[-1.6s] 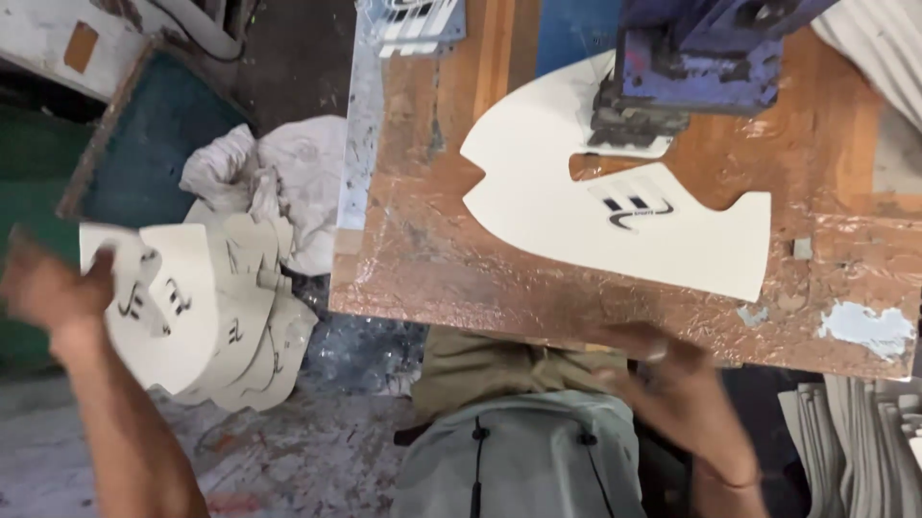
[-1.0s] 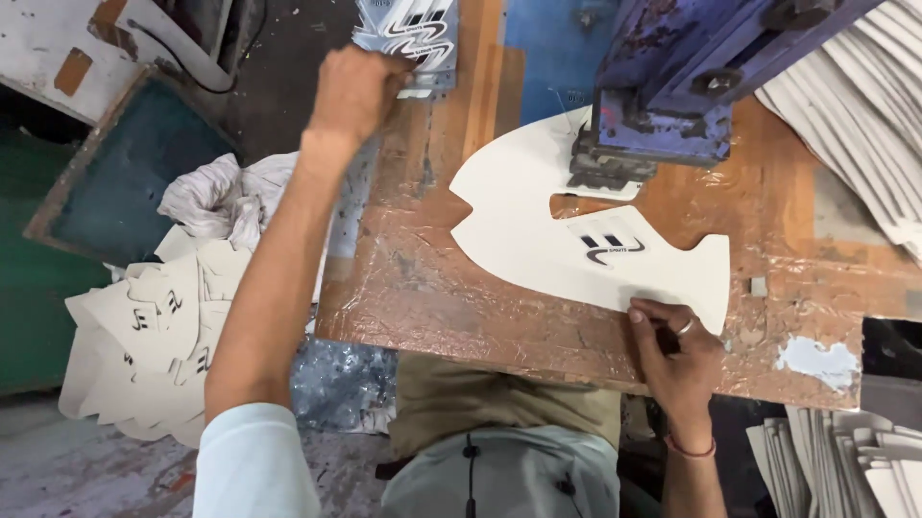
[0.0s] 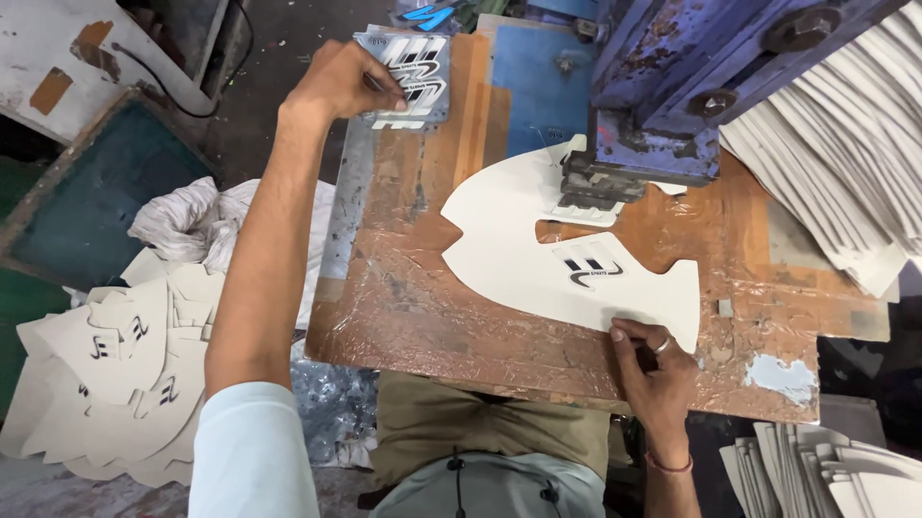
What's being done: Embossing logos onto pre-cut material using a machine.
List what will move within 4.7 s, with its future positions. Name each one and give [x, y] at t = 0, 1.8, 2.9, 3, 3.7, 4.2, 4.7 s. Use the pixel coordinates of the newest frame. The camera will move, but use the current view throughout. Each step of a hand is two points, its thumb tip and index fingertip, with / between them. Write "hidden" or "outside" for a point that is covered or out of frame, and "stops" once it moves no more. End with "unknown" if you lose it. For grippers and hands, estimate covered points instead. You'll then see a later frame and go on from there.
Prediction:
white shoe upper cutout: [521, 242] [378, 313] [373, 320] stops
white shoe upper cutout: hidden hidden [580, 253] [576, 250] [565, 249] [560, 255] [560, 247]
clear logo transfer sheet: [579, 206] [394, 226] [381, 243] stops
clear logo transfer sheet: [411, 75] [755, 283] [755, 283] [755, 283] [760, 333] [588, 204] [584, 209]
left hand: [395, 105]/[396, 86] [415, 244]/[374, 177] [554, 213]/[535, 135] [558, 214]/[531, 143] [549, 271]/[551, 217] [558, 265]/[541, 194] [555, 264]/[548, 202]

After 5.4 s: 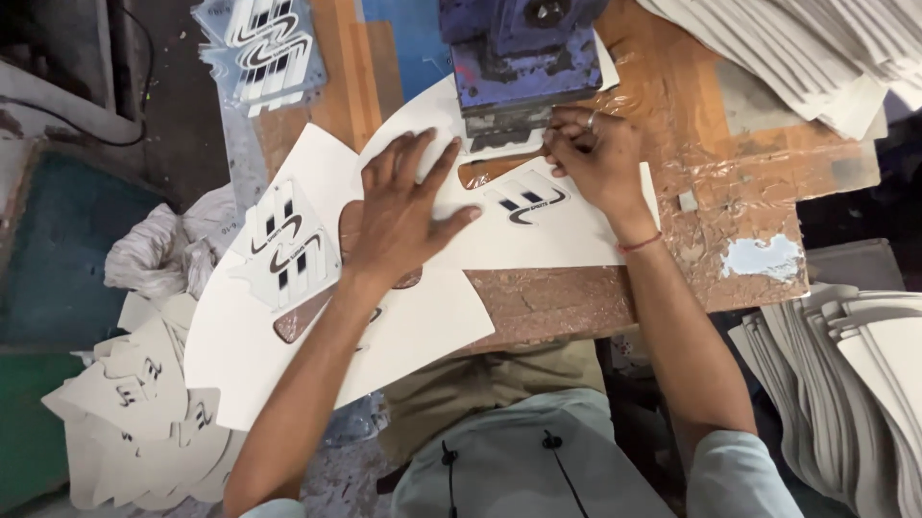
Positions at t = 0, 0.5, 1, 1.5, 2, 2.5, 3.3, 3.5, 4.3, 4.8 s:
white shoe upper cutout: [267, 353] [279, 401] [392, 334] [389, 332] [361, 333] [130, 378] stops
white shoe upper cutout: [454, 201] [489, 203] [489, 203] [489, 203] [489, 203] [489, 203] [312, 291] [278, 348] [265, 337] [265, 337]
white shoe upper cutout: hidden hidden hidden hidden hidden hidden hidden hidden [466, 274] [448, 197]
clear logo transfer sheet: [284, 248] [258, 318] [408, 235] [316, 502] [701, 177] [676, 180] [764, 210] stops
clear logo transfer sheet: [504, 138] [507, 140] [507, 140] [507, 140] [507, 140] [507, 140] [322, 193] [291, 241] [284, 237] [284, 237]
left hand: [473, 210]/[447, 144] [233, 312]/[206, 280] [401, 218]/[373, 195] [364, 455]/[357, 451] [371, 309]/[305, 222] [172, 286]/[159, 264] [300, 209]/[264, 188] [262, 249]/[197, 210] [488, 259]/[442, 174] [464, 149]/[403, 79]
right hand: [551, 138]/[553, 121] [590, 289]/[593, 265] [452, 209]/[427, 175] [442, 230]/[432, 207] [697, 200]/[716, 183] [716, 204]/[721, 176] unknown

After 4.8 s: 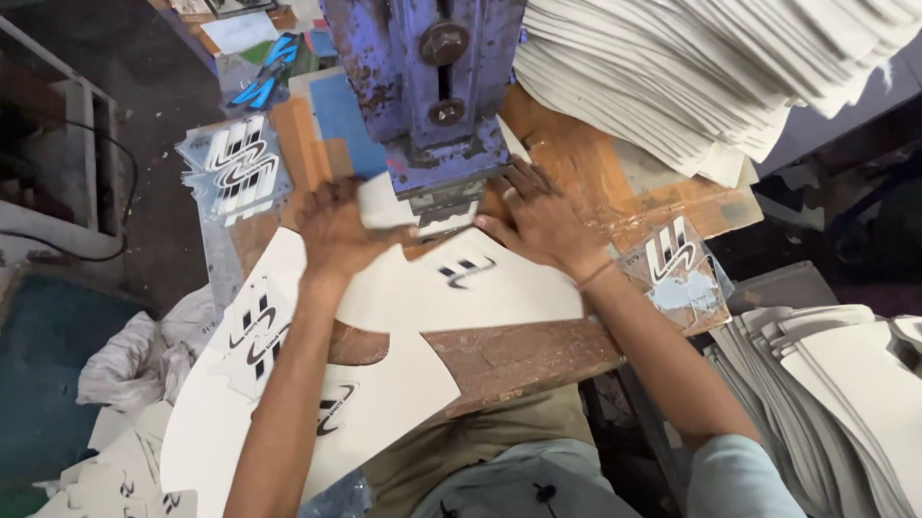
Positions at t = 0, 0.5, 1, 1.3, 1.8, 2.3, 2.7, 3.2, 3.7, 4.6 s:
white shoe upper cutout: [403, 276] [407, 272] [400, 257] [401, 258] [395, 267] [384, 263] [390, 275] [395, 266] [399, 269] [398, 275]
clear logo transfer sheet: [668, 262] [659, 259] [507, 280] [383, 297] [426, 240] [395, 255] [333, 260] [426, 218] [439, 205] [434, 211]
left hand: [414, 233]/[355, 181] [432, 271]/[413, 225] [435, 282]/[413, 230] [429, 284]/[409, 231] [432, 277]/[411, 239] [450, 302]/[410, 227] [447, 299]/[400, 227] [447, 296]/[408, 227] [445, 299]/[409, 227] [433, 273]/[397, 216]
right hand: [481, 219]/[500, 176] [598, 315]/[607, 256] unknown

